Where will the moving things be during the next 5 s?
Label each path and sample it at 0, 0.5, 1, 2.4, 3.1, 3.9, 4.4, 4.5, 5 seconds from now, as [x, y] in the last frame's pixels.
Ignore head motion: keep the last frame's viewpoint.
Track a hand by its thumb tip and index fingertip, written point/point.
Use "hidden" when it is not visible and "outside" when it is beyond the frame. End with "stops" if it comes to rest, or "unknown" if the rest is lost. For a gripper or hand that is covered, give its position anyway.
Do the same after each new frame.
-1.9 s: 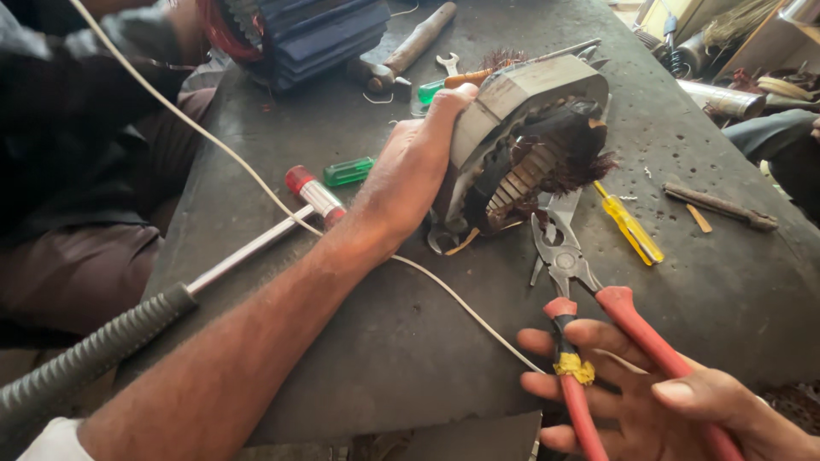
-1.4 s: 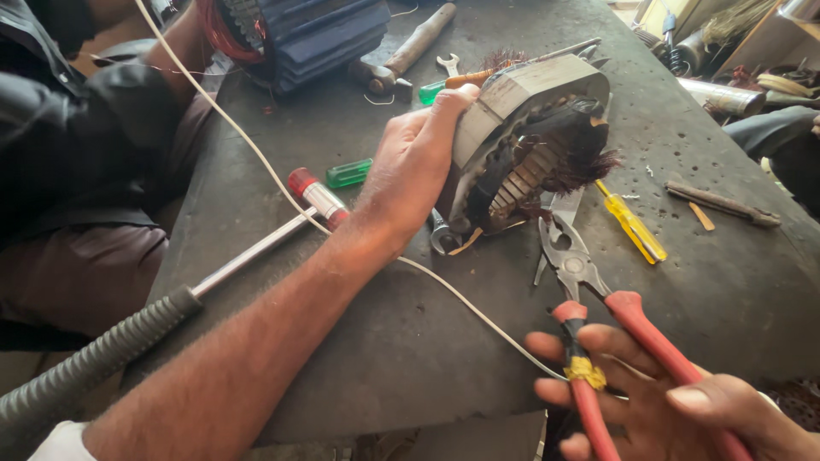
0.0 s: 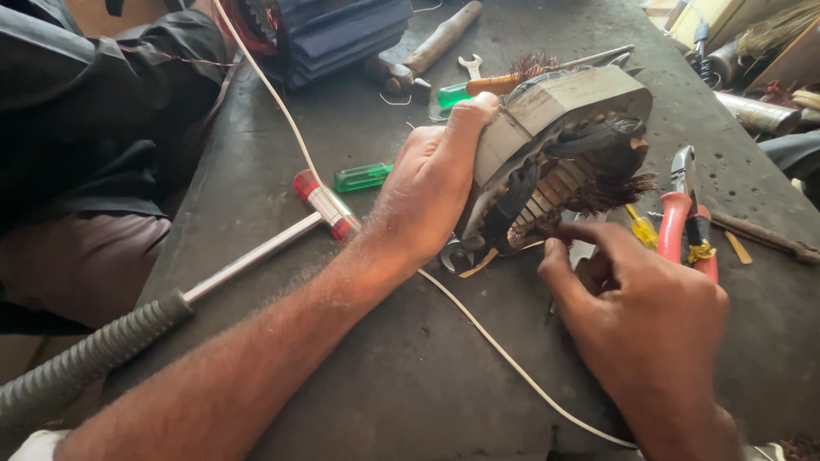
gray motor stator with burnt windings: [556, 155] [559, 160] [570, 168] [553, 161] stops
yellow screwdriver: [643, 229] [643, 229] [643, 229] [659, 242] [611, 299] [594, 301] [584, 298] stops
left hand: [485, 96]/[517, 159] [486, 101]/[508, 168] [504, 115]/[515, 174] [487, 101]/[511, 164] [546, 133]/[550, 129] [564, 162]/[542, 147] [564, 161]/[540, 153] [561, 159]/[538, 154] [557, 140]/[566, 144]
right hand: [552, 248]/[569, 225] [553, 247]/[565, 227] [549, 237]/[564, 226] [643, 265]/[673, 227] [595, 288]/[621, 273] [575, 288]/[600, 266] [554, 290]/[575, 250] stops

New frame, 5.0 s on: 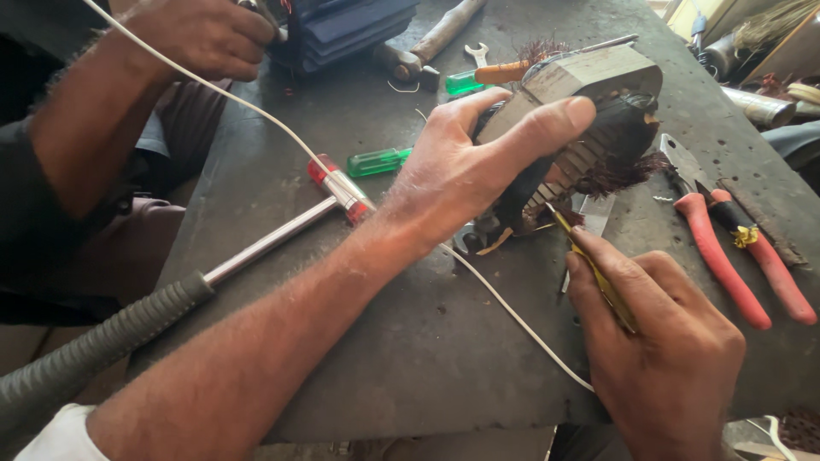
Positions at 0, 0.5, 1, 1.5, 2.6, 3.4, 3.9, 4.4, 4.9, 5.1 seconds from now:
yellow screwdriver: [597, 275] [607, 277] [644, 267] [629, 274] [632, 271] [628, 266] [643, 266] [658, 279] [643, 271] [638, 269]
left hand: [578, 110]/[581, 120] [525, 55]/[568, 109] [529, 65]/[562, 135] [530, 49]/[575, 117] [537, 52]/[575, 123] [533, 65]/[572, 128] [529, 70]/[570, 106] [540, 57]/[571, 90] [542, 56]/[568, 129] [538, 57]/[570, 132]
right hand: [573, 267]/[588, 226] [584, 264]/[600, 232] [623, 260]/[639, 229] [608, 259]/[618, 234] [603, 258]/[614, 227] [588, 258]/[606, 210] [613, 257]/[623, 224] [636, 262]/[638, 243] [619, 254]/[623, 231] [616, 254]/[619, 232]

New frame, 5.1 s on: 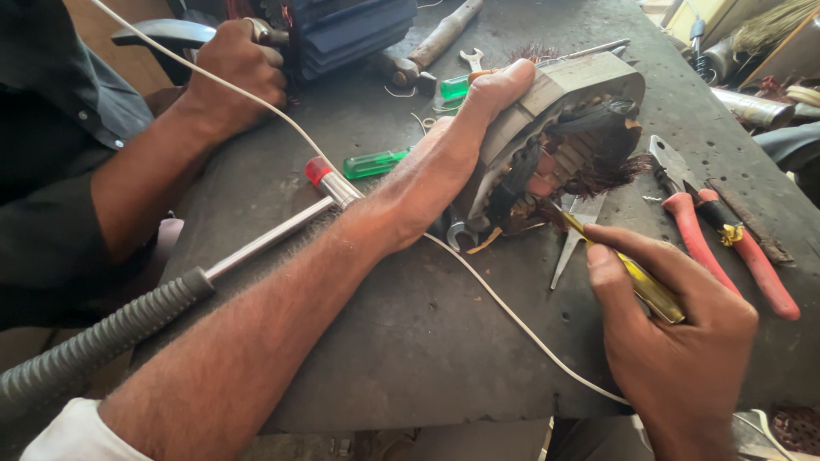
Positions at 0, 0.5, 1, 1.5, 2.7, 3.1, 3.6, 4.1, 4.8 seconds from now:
yellow screwdriver: [624, 265] [619, 260] [603, 256] [621, 271] [599, 254] [611, 250] [622, 255] [593, 228] [597, 227]
left hand: [519, 61]/[557, 132] [519, 65]/[555, 135] [507, 73]/[555, 113] [506, 71]/[552, 124] [513, 72]/[561, 114] [514, 79]/[550, 130] [446, 59]/[491, 114] [473, 75]/[490, 150] [474, 92]/[499, 130]
right hand: [604, 251]/[606, 229] [593, 249]/[594, 223] [579, 252]/[581, 211] [604, 262]/[600, 241] [572, 251]/[576, 215] [592, 248]/[596, 213] [599, 254]/[616, 224] [573, 216]/[581, 195] [574, 218]/[580, 195]

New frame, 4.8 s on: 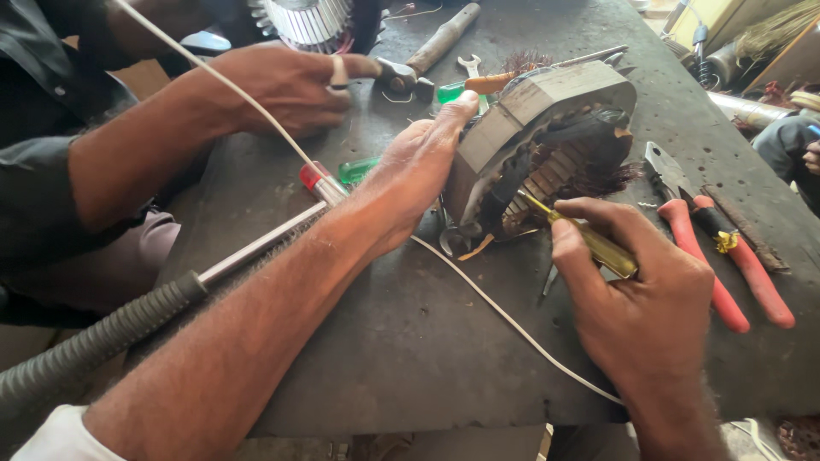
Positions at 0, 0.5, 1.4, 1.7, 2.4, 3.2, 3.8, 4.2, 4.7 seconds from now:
yellow screwdriver: [584, 236] [581, 234] [642, 311] [633, 334] [612, 390] [614, 263] [608, 260] [619, 252] [624, 260]
left hand: [463, 100]/[489, 137] [460, 116]/[486, 146] [462, 100]/[477, 154] [468, 103]/[483, 147] [472, 58]/[497, 117] [537, 112]/[547, 143] [548, 109]/[551, 143] [530, 104]/[547, 149] [518, 110]/[540, 163]
right hand: [561, 226]/[568, 203] [562, 226]/[565, 199] [603, 230]/[610, 209] [582, 235]/[591, 216] [650, 265]/[662, 249] [591, 245]/[611, 244] [594, 233]/[599, 241] [595, 233]/[616, 221] [607, 240]/[615, 241]

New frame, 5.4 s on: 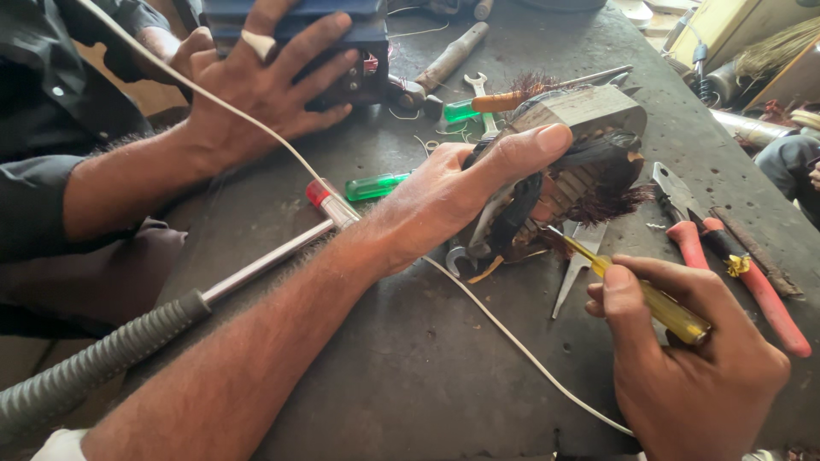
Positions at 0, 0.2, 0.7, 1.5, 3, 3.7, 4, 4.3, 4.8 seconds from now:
yellow screwdriver: [637, 289] [637, 288] [636, 284] [628, 276] [625, 288] [624, 285] stops
left hand: [543, 143]/[556, 191] [548, 138]/[556, 189] [550, 136]/[560, 187] [558, 133]/[575, 139] [555, 141]/[564, 174] [547, 143]/[557, 188] [547, 143]/[555, 191] [549, 145]/[547, 211] [553, 142]/[560, 184]
right hand: [622, 261]/[624, 255] [623, 268]/[623, 263] [615, 263]/[619, 259] [596, 266]/[613, 242] [607, 272]/[608, 261] [602, 271]/[608, 257] [599, 270]/[605, 255] [600, 270]/[606, 255] [604, 268]/[610, 251]

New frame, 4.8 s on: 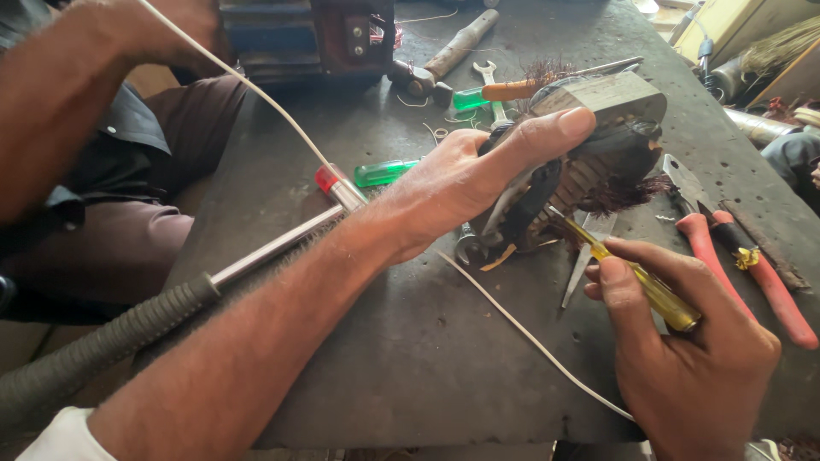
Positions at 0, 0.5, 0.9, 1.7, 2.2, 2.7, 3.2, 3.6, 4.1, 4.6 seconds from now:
yellow screwdriver: [632, 273] [630, 276] [628, 274] [628, 271] [654, 271] [659, 279] [649, 285] [637, 278] [634, 270] [626, 259]
left hand: [573, 128]/[571, 175] [583, 118]/[586, 138] [585, 125]/[561, 136] [567, 132]/[559, 180] [570, 127]/[544, 92] [569, 117]/[579, 146] [570, 123]/[574, 141] [567, 122]/[572, 155] [558, 123]/[557, 176] [560, 129]/[564, 166]
right hand: [615, 259]/[621, 242] [614, 259]/[619, 247] [611, 259]/[614, 242] [607, 260]/[611, 240] [640, 259]/[648, 243] [645, 251]/[650, 257] [632, 253]/[637, 269] [617, 257]/[631, 262] [618, 253]/[633, 252] [610, 249]/[624, 247]

